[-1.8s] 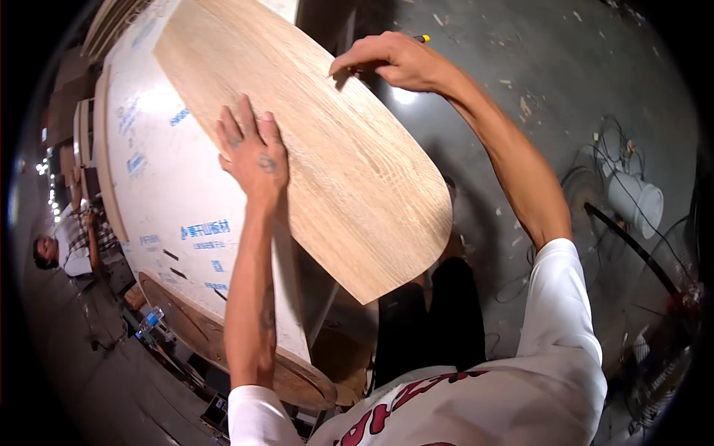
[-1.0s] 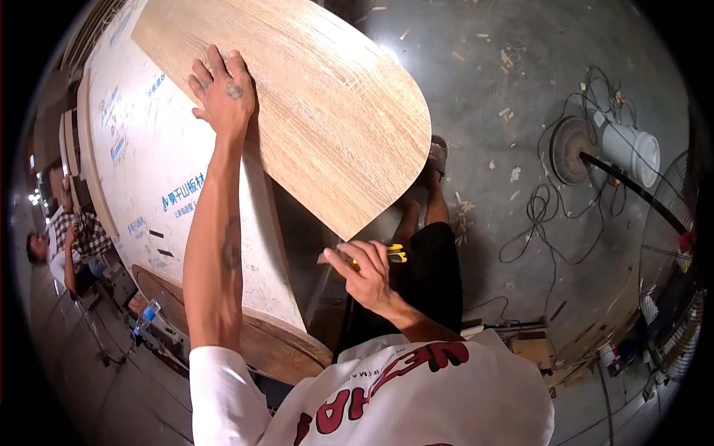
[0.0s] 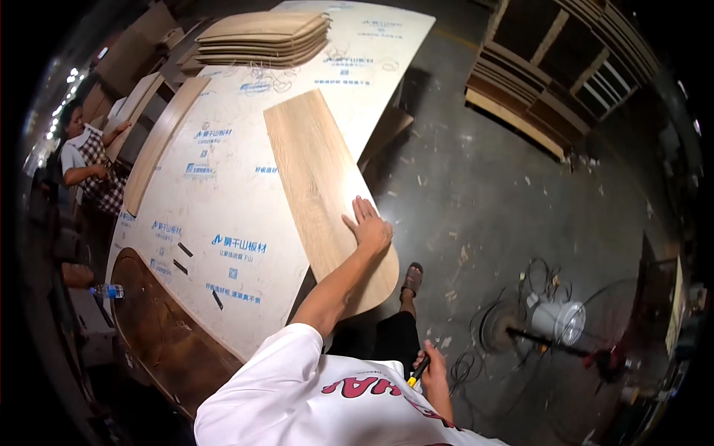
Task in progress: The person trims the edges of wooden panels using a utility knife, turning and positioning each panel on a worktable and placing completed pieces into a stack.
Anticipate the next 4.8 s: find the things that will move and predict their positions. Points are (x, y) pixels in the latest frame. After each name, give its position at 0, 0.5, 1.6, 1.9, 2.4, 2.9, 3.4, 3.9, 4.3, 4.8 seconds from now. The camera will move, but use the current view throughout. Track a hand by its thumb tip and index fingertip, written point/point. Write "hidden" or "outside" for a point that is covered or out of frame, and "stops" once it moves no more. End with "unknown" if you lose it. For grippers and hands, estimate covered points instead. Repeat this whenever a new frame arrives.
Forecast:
light wooden panel with rounded corner: (324, 195) (312, 192) (251, 191) (264, 204) (226, 161) (212, 143) (169, 129) (168, 140) stops
yellow and black utility knife: (421, 368) (478, 255) (355, 95) (366, 103) stops
left hand: (387, 224)/(363, 201) (351, 237)/(337, 204) (237, 202)/(233, 207) (236, 335)/(232, 341) (159, 320)/(182, 327) (123, 251)/(138, 269) (249, 173)/(234, 177) (255, 179)/(240, 183) (254, 186)/(240, 190) (248, 185)/(232, 187)
right hand: (428, 340)/(426, 344) (475, 241)/(470, 241) (353, 99)/(349, 88) (309, 102)/(301, 94) (266, 64)/(272, 65) (248, 112)/(238, 118) (189, 118)/(189, 122) (179, 131)/(181, 138) (176, 141)/(183, 147) (317, 32)/(335, 33)

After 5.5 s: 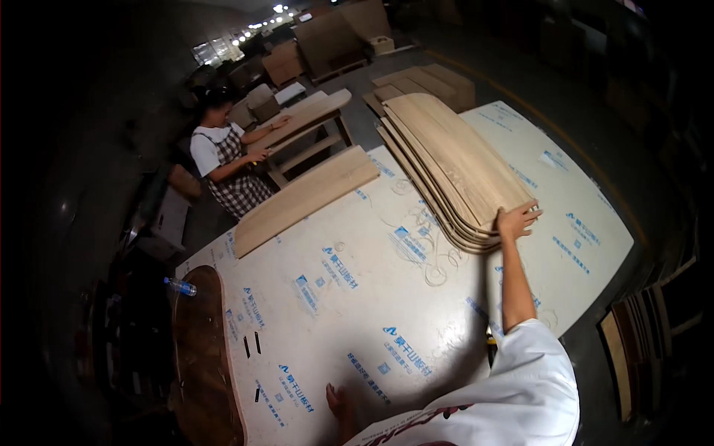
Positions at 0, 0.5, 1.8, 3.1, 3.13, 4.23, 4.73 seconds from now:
light wooden panel with rounded corner: (463, 156) (464, 154) (427, 296) (378, 387) (384, 384) (402, 380) (407, 384)
yellow and black utility knife: (491, 343) (491, 343) (491, 343) (523, 432) (524, 444) outside outside
left hand: (344, 387)/(335, 384) (327, 418)/(334, 420) (344, 371)/(368, 361) (360, 374)/(344, 358) (381, 367)/(374, 351) (444, 388)/(448, 368) (444, 389)/(447, 368)
right hand: (506, 207)/(541, 202) (517, 186)/(532, 184) (501, 382)/(492, 350) (517, 432)/(525, 415) outside/(526, 431) outside outside

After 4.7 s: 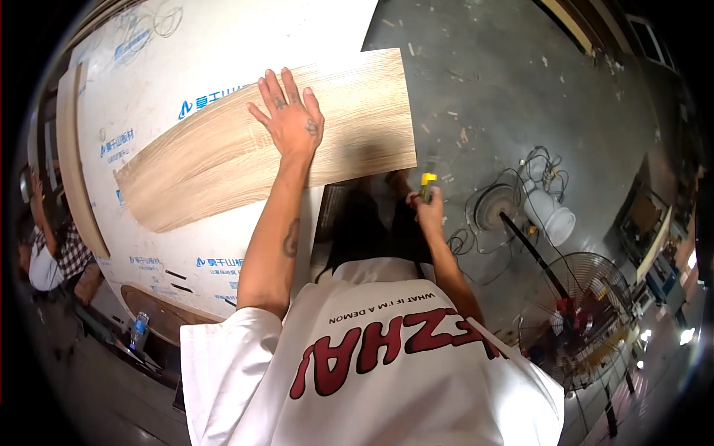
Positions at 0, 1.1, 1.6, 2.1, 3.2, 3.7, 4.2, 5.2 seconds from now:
light wooden panel with rounded corner: (273, 139) hidden (248, 167) (260, 187) (277, 197) (276, 195) (256, 197) (266, 216)
yellow and black utility knife: (427, 185) (496, 174) (446, 124) (431, 156) (426, 137) (440, 141) (415, 131) (426, 201)
left hand: (301, 95)/(275, 75) (105, 327)/(81, 315) (228, 218)/(239, 196) (263, 227)/(259, 199) (269, 155)/(240, 157) (272, 152)/(243, 154) (271, 167)/(243, 167) (277, 184)/(247, 181)
right hand: (411, 193)/(416, 186) (483, 162)/(476, 160) (436, 113)/(432, 100) (415, 168)/(420, 154) (448, 144)/(447, 138) (457, 150)/(456, 143) (401, 151)/(401, 133) (438, 213)/(438, 203)

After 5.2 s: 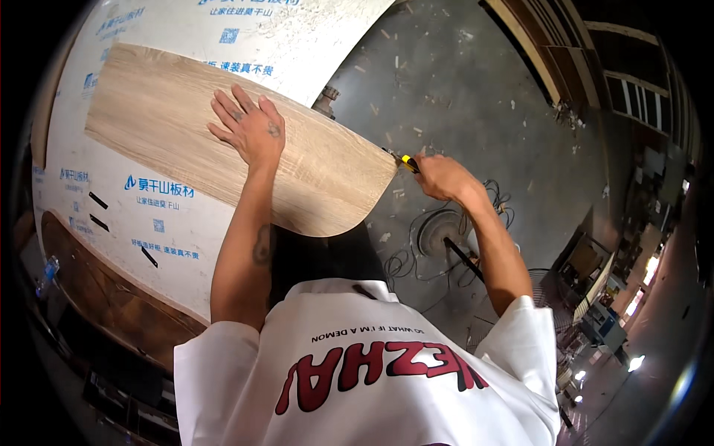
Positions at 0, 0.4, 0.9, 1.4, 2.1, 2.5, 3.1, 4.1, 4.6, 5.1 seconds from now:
light wooden panel with rounded corner: (234, 134) (238, 135) (244, 136) (244, 137) (244, 138) (237, 135) (236, 137) (279, 168) stops
yellow and black utility knife: (411, 164) (409, 164) (412, 167) (413, 170) (415, 159) (409, 169) (402, 175) (400, 185) (398, 196) (398, 195)
right hand: (424, 176)/(423, 169) (427, 177)/(426, 169) (428, 177)/(428, 174) (427, 179)/(427, 173) (404, 177)/(406, 170) (392, 172)/(397, 167) (386, 174)/(393, 163) (394, 199)/(402, 180) (402, 211)/(404, 187) (405, 210)/(404, 189)

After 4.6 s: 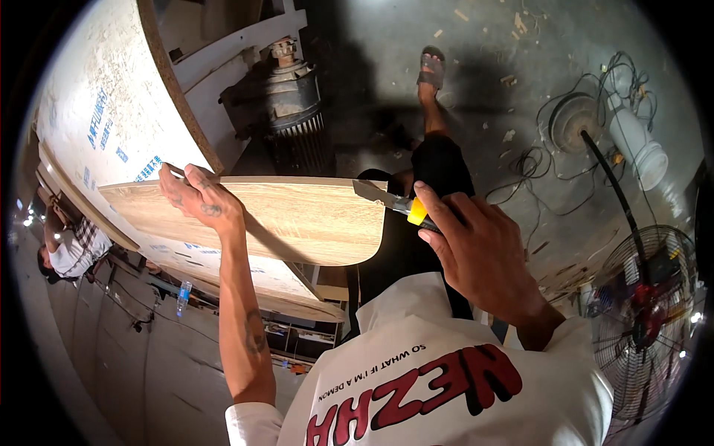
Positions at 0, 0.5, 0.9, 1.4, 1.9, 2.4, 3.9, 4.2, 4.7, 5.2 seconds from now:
light wooden panel with rounded corner: (251, 216) (251, 216) (251, 216) (250, 217) (234, 226) (224, 227) (211, 149) (208, 174) (187, 253) (168, 249)
yellow and black utility knife: (413, 210) (415, 206) (415, 203) (436, 156) (412, 159) (422, 165) (451, 123) (436, 148) (415, 231) (410, 220)
left hand: (193, 170)/(166, 164) (194, 170)/(166, 163) (191, 172)/(167, 164) (194, 167)/(167, 162) (196, 161)/(170, 159) (198, 156)/(173, 156) (289, 212)/(304, 203) (304, 214)/(322, 197) (267, 328)/(277, 318) (262, 340)/(247, 335)
right hand: (424, 235)/(424, 187) (430, 231)/(428, 187) (432, 224)/(428, 185) (411, 179)/(417, 175) (386, 176)/(394, 185) (400, 190)/(386, 172) (417, 123)/(436, 93) (405, 151)/(415, 112) (391, 229)/(386, 213) (393, 239)/(393, 210)

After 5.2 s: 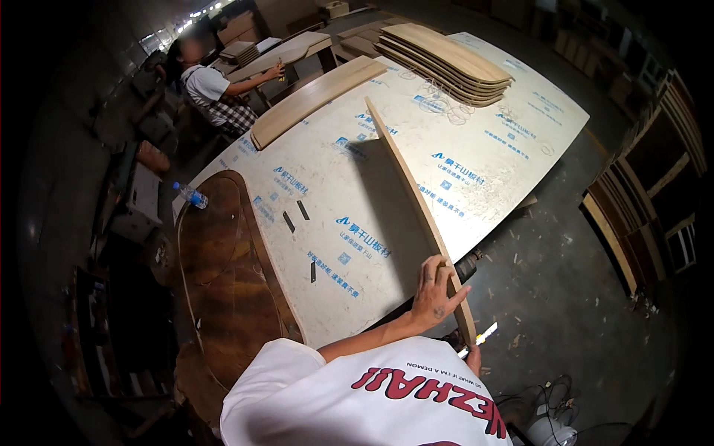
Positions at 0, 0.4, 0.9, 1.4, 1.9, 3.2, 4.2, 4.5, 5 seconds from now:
light wooden panel with rounded corner: (424, 217) (423, 216) (422, 216) (423, 215) (426, 215) (434, 239) (432, 230) stops
left hand: (464, 285)/(453, 276) (474, 288)/(469, 279) (476, 288)/(470, 278) (478, 291)/(473, 278) (442, 256)/(444, 238) (479, 245)/(471, 240) (428, 290)/(426, 265) stops
right hand: (461, 346)/(464, 337) (476, 346)/(468, 337) (460, 348)/(468, 335) (471, 345)/(466, 337) (469, 341)/(462, 337) (473, 343)/(479, 345) (482, 331)/(484, 332) (476, 338)/(479, 340) (473, 343)/(477, 344)

